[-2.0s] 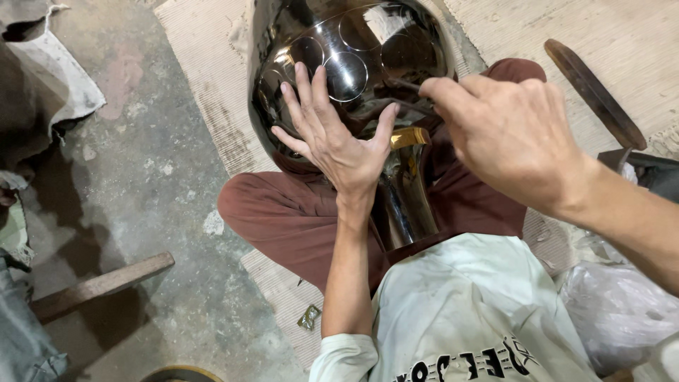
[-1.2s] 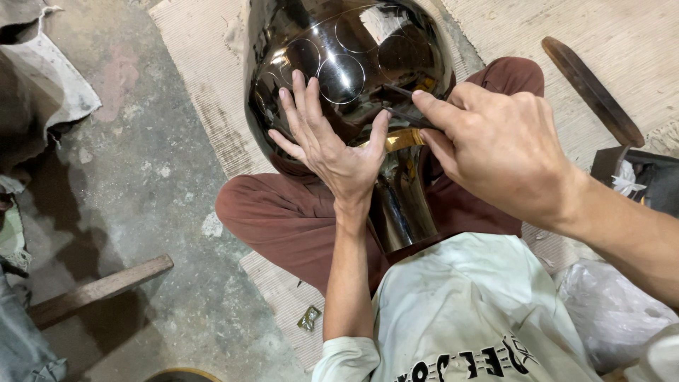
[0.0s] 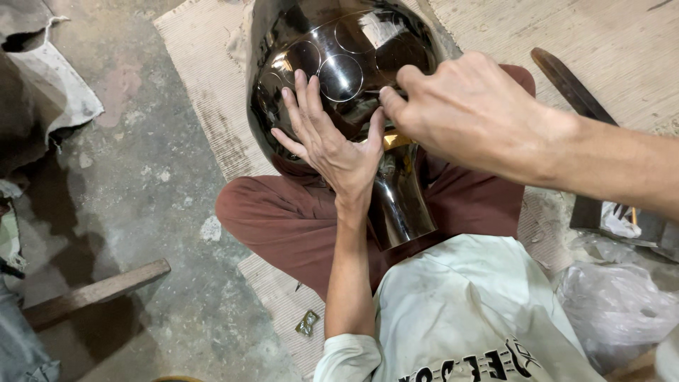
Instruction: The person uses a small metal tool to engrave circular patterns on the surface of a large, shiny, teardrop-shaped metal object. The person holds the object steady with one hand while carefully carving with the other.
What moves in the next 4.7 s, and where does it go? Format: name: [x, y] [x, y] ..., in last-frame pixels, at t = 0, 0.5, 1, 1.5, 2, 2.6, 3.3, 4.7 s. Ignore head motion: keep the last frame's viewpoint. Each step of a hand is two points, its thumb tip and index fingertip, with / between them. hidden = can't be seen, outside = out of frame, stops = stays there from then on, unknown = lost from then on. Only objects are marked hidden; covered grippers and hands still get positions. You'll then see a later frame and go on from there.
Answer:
black metal divider compass: [380, 95] [397, 104] [393, 105] [378, 104] [405, 114] [420, 112] [419, 115] [416, 116]
left hand: [384, 108]/[311, 77] [386, 108]/[312, 79] [386, 107]/[312, 77] [367, 141]/[314, 90] [365, 145]/[315, 93] [374, 132]/[317, 89] [378, 130]/[321, 87] [376, 130]/[324, 84]
right hand: [413, 114]/[400, 87] [420, 116]/[412, 82] [421, 116]/[414, 85] [427, 122]/[397, 91] [440, 146]/[421, 131] [435, 147]/[421, 134] [430, 143]/[442, 133] [430, 143]/[441, 134]

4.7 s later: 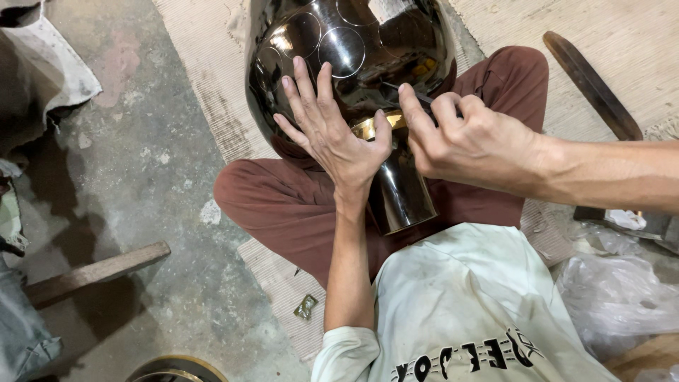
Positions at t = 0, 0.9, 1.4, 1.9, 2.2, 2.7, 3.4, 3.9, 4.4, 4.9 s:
large shiny teardrop-shaped metal vase: [352, 69] [354, 66] [354, 71] [354, 73] [355, 73] [355, 75] [353, 81] [354, 74] [351, 84] [352, 85]
black metal divider compass: [420, 98] [396, 90] [401, 99] [403, 104] [404, 102] [499, 83] [493, 112] [498, 108] [499, 98] [486, 142]
left hand: [379, 113]/[325, 63] [374, 120]/[325, 66] [355, 132]/[299, 82] [389, 114]/[326, 62] [393, 106]/[331, 51] [345, 118]/[272, 72] [299, 139]/[254, 123] [316, 110]/[252, 88] [274, 92]/[241, 76] [263, 105]/[240, 88]
right hand: [434, 126]/[446, 117] [438, 125]/[433, 110] [441, 118]/[411, 112] [444, 132]/[417, 105] [445, 132]/[417, 95] [490, 92]/[488, 68] [494, 120]/[491, 109] [492, 129]/[507, 99] [488, 115]/[498, 89] [478, 146]/[487, 127]

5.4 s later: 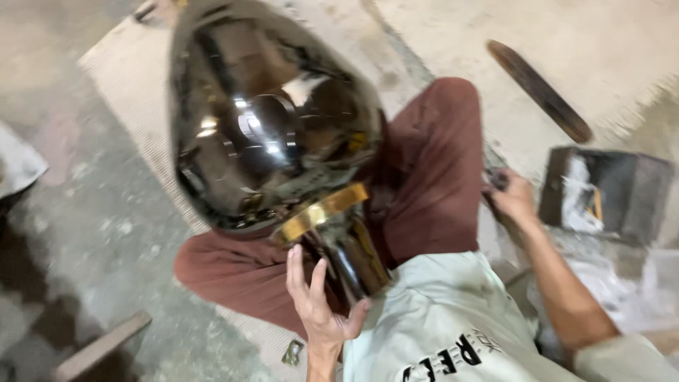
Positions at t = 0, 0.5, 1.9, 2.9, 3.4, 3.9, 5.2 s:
large shiny teardrop-shaped metal vase: [281, 133] [283, 137] [282, 133] [270, 144] [258, 148] stops
flat dark wooden mallet stick: [539, 90] [539, 90] [526, 74] [444, 156] [444, 138] [442, 151] [462, 113]
small orange-handled chisel: hidden hidden hidden [374, 307] [248, 159] [230, 131] [319, 151]
left hand: [364, 298]/[316, 257] [259, 307]/[238, 298] [356, 288]/[334, 285] [366, 304]/[356, 303] [259, 169]/[265, 160] [264, 148]/[244, 119] [306, 163]/[318, 141]
right hand: [474, 174]/[490, 155] [485, 184]/[502, 148] [529, 81]/[556, 82] [416, 259]/[423, 238] [442, 213]/[446, 187] [433, 211]/[438, 191] [452, 143]/[469, 128]

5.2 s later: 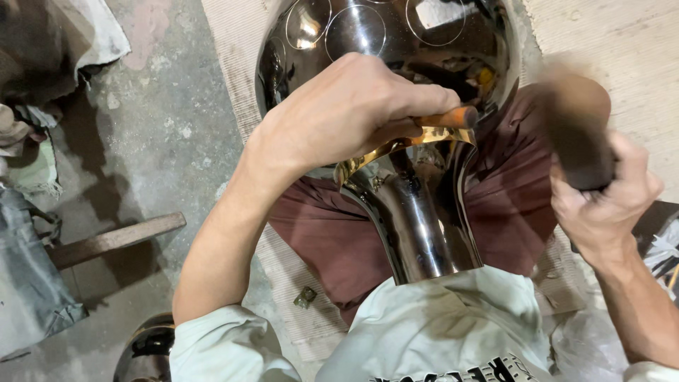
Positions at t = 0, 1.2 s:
flat dark wooden mallet stick: [575, 127] [542, 80]
small orange-handled chisel: [448, 119] [353, 124]
left hand: [425, 127]/[455, 107] [385, 112]/[372, 103]
right hand: [562, 157]/[593, 147] [622, 111]/[621, 70]

